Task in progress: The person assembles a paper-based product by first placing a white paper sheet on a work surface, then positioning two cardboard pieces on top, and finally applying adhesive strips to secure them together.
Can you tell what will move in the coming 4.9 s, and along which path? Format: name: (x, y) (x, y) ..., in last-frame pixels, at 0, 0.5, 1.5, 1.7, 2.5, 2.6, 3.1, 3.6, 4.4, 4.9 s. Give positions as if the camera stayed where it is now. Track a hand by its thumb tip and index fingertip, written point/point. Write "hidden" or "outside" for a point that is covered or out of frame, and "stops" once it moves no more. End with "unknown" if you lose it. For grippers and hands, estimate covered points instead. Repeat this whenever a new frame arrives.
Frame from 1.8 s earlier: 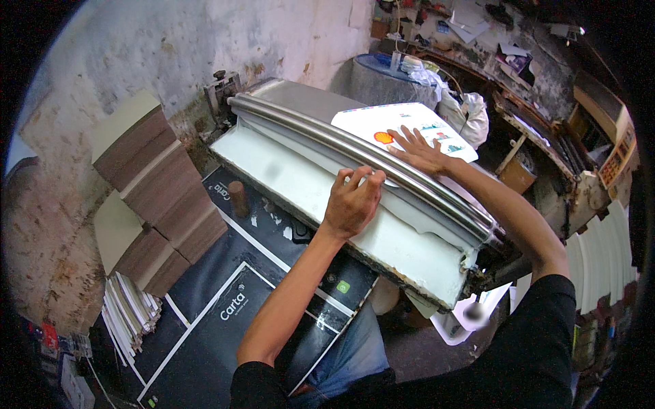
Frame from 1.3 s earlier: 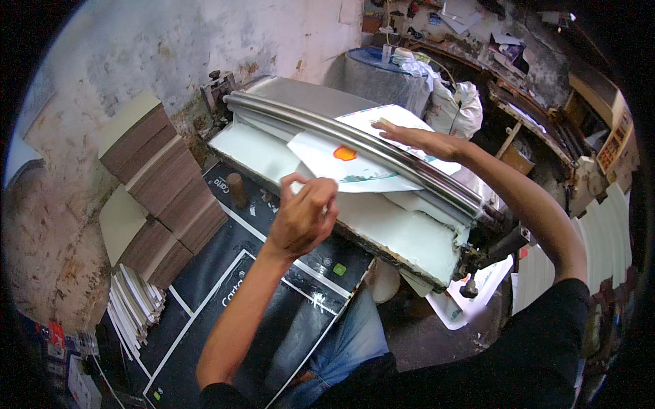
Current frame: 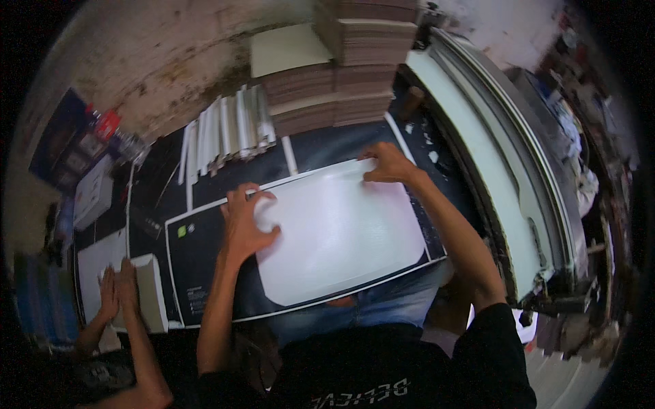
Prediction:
white printed cover sheet: (338, 230) (346, 232) (344, 221) (343, 223) (324, 233) (315, 235) (301, 241) (304, 235) (326, 227) (335, 224)
left hand: (272, 230)/(269, 202) (285, 251)/(283, 214) (378, 262)/(391, 230) (378, 262)/(390, 230) (276, 268)/(280, 236) (267, 280)/(269, 244) (270, 281)/(272, 242) (275, 283)/(272, 244) (314, 255)/(320, 210) (335, 247)/(350, 194)
right hand: (368, 179)/(362, 159) (498, 215)/(511, 175) (430, 273)/(439, 231) (427, 279)/(432, 238) (382, 309)/(379, 259) (348, 323)/(325, 285) (312, 332)/(292, 311) (290, 241)/(261, 206) (372, 215)/(366, 172) (380, 196)/(377, 160)

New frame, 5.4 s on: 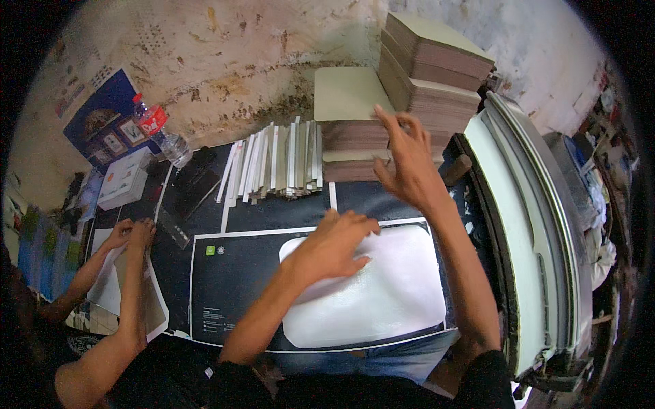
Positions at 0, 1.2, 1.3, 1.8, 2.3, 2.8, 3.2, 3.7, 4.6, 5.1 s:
grey cardboard panel: (350, 94) (320, 280) (324, 281) (325, 288) (326, 287) (327, 288) (326, 289) (322, 289) (315, 289) (315, 289)
grey cardboard panel: hidden hidden hidden hidden hidden hidden hidden hidden (356, 98) (346, 89)
left hand: (366, 261)/(374, 233) (315, 307)/(285, 285) (319, 314)/(284, 286) (321, 325)/(283, 288) (323, 328)/(284, 289) (324, 328)/(285, 290) (331, 309)/(301, 269) unknown
right hand: (381, 163)/(377, 105) (359, 315)/(366, 308) (361, 315)/(368, 307) (356, 317)/(366, 307) (361, 316)/(366, 304) (362, 316)/(366, 307) (362, 314)/(367, 307) (363, 315)/(367, 308) (365, 301)/(370, 281) (393, 123)/(377, 106)

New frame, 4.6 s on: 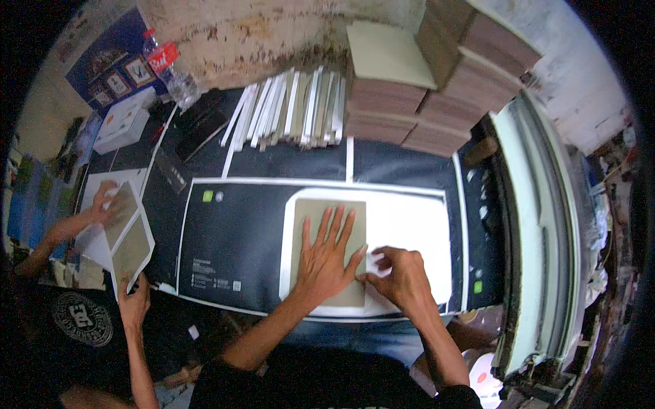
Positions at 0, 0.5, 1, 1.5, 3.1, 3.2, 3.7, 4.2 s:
grey cardboard panel: (389, 53) (385, 38) (404, 237) (403, 253) (400, 255) stops
left hand: (360, 250)/(348, 213) (345, 248)/(332, 213) (372, 257)/(366, 237) (367, 299)/(370, 254) (366, 306)/(373, 228) (366, 307)/(374, 230) stops
right hand: (369, 269)/(376, 248) (430, 83)/(416, 62) (434, 270)/(445, 256) (427, 284)/(438, 274) (425, 284)/(437, 278) (427, 285)/(438, 278) (399, 287)/(406, 227) (398, 289)/(403, 227)

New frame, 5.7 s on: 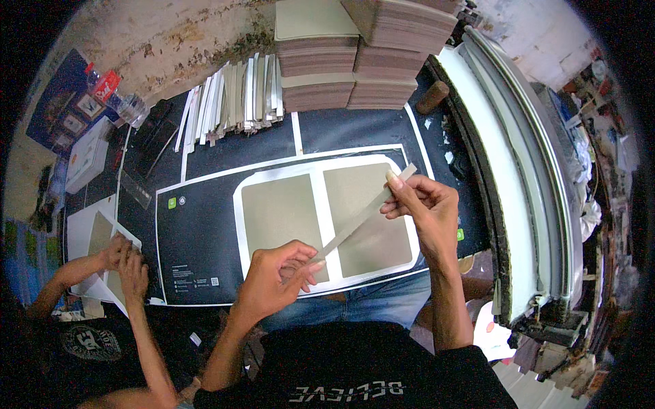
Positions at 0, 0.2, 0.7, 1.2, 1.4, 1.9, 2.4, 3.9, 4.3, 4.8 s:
narrow cardboard spine strip: (355, 223) (357, 222) (357, 209) (322, 227) stops
left hand: (311, 260)/(310, 258) (315, 265)/(311, 261) (325, 254)/(327, 243) (321, 221)/(317, 187) (325, 225)/(322, 188) (325, 225)/(322, 187) (329, 228)/(322, 187) (323, 228)/(319, 190) (325, 227)/(319, 189) (321, 223)/(320, 185)
right hand: (394, 176)/(389, 193) (390, 180)/(387, 198) (352, 249)/(353, 249) (332, 255)/(336, 257) (330, 253)/(335, 256) (332, 254)/(338, 258) (336, 266)/(351, 258) (333, 270)/(348, 256) (335, 272)/(348, 256) (334, 260)/(339, 222)

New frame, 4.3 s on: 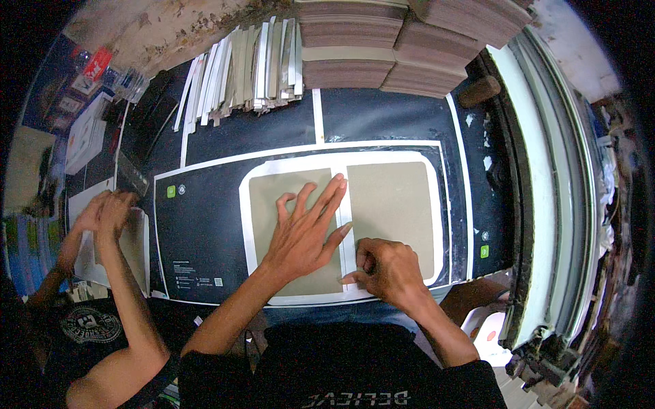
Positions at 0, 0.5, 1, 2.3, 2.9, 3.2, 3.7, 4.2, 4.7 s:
narrow cardboard spine strip: (341, 229) (340, 235) (336, 233) (373, 250) stops
left hand: (344, 229)/(342, 184) (340, 223)/(343, 181) (331, 220)/(342, 181) (401, 188)/(390, 149) (405, 186)/(407, 147) (409, 186)/(414, 145) (404, 184)/(414, 153) (401, 189)/(409, 156) (407, 185)/(412, 161)
right hand: (350, 277)/(366, 262) (351, 268)/(361, 227) (351, 272)/(351, 198) (419, 172)/(422, 155) (424, 162)/(422, 156) (427, 173)/(425, 164) (434, 176)/(432, 153) (427, 176)/(412, 124) (427, 172)/(426, 119)

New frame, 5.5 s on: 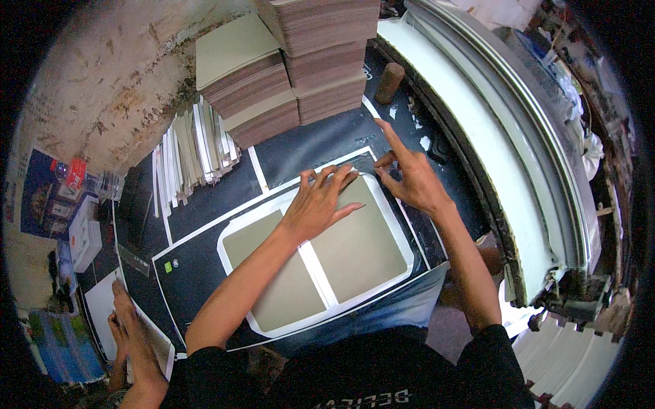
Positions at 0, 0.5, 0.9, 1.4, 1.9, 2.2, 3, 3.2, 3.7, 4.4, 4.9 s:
left hand: (358, 210)/(350, 168) (358, 208)/(350, 169) (352, 192)/(344, 154) (349, 179)/(357, 155) (348, 199)/(354, 170) (349, 209)/(346, 169) (346, 209)/(350, 176) (345, 209)/(348, 176) (347, 207)/(351, 176) (348, 206)/(353, 175) (346, 209)/(346, 175)
right hand: (381, 175)/(379, 120) (374, 181)/(358, 129) (368, 179)/(354, 126) (369, 178)/(358, 124) (365, 177)/(355, 123) (367, 190)/(354, 132) (371, 182)/(377, 139) (370, 181)/(374, 138) (376, 182)/(365, 127) (382, 172)/(391, 121) (366, 199)/(370, 149)

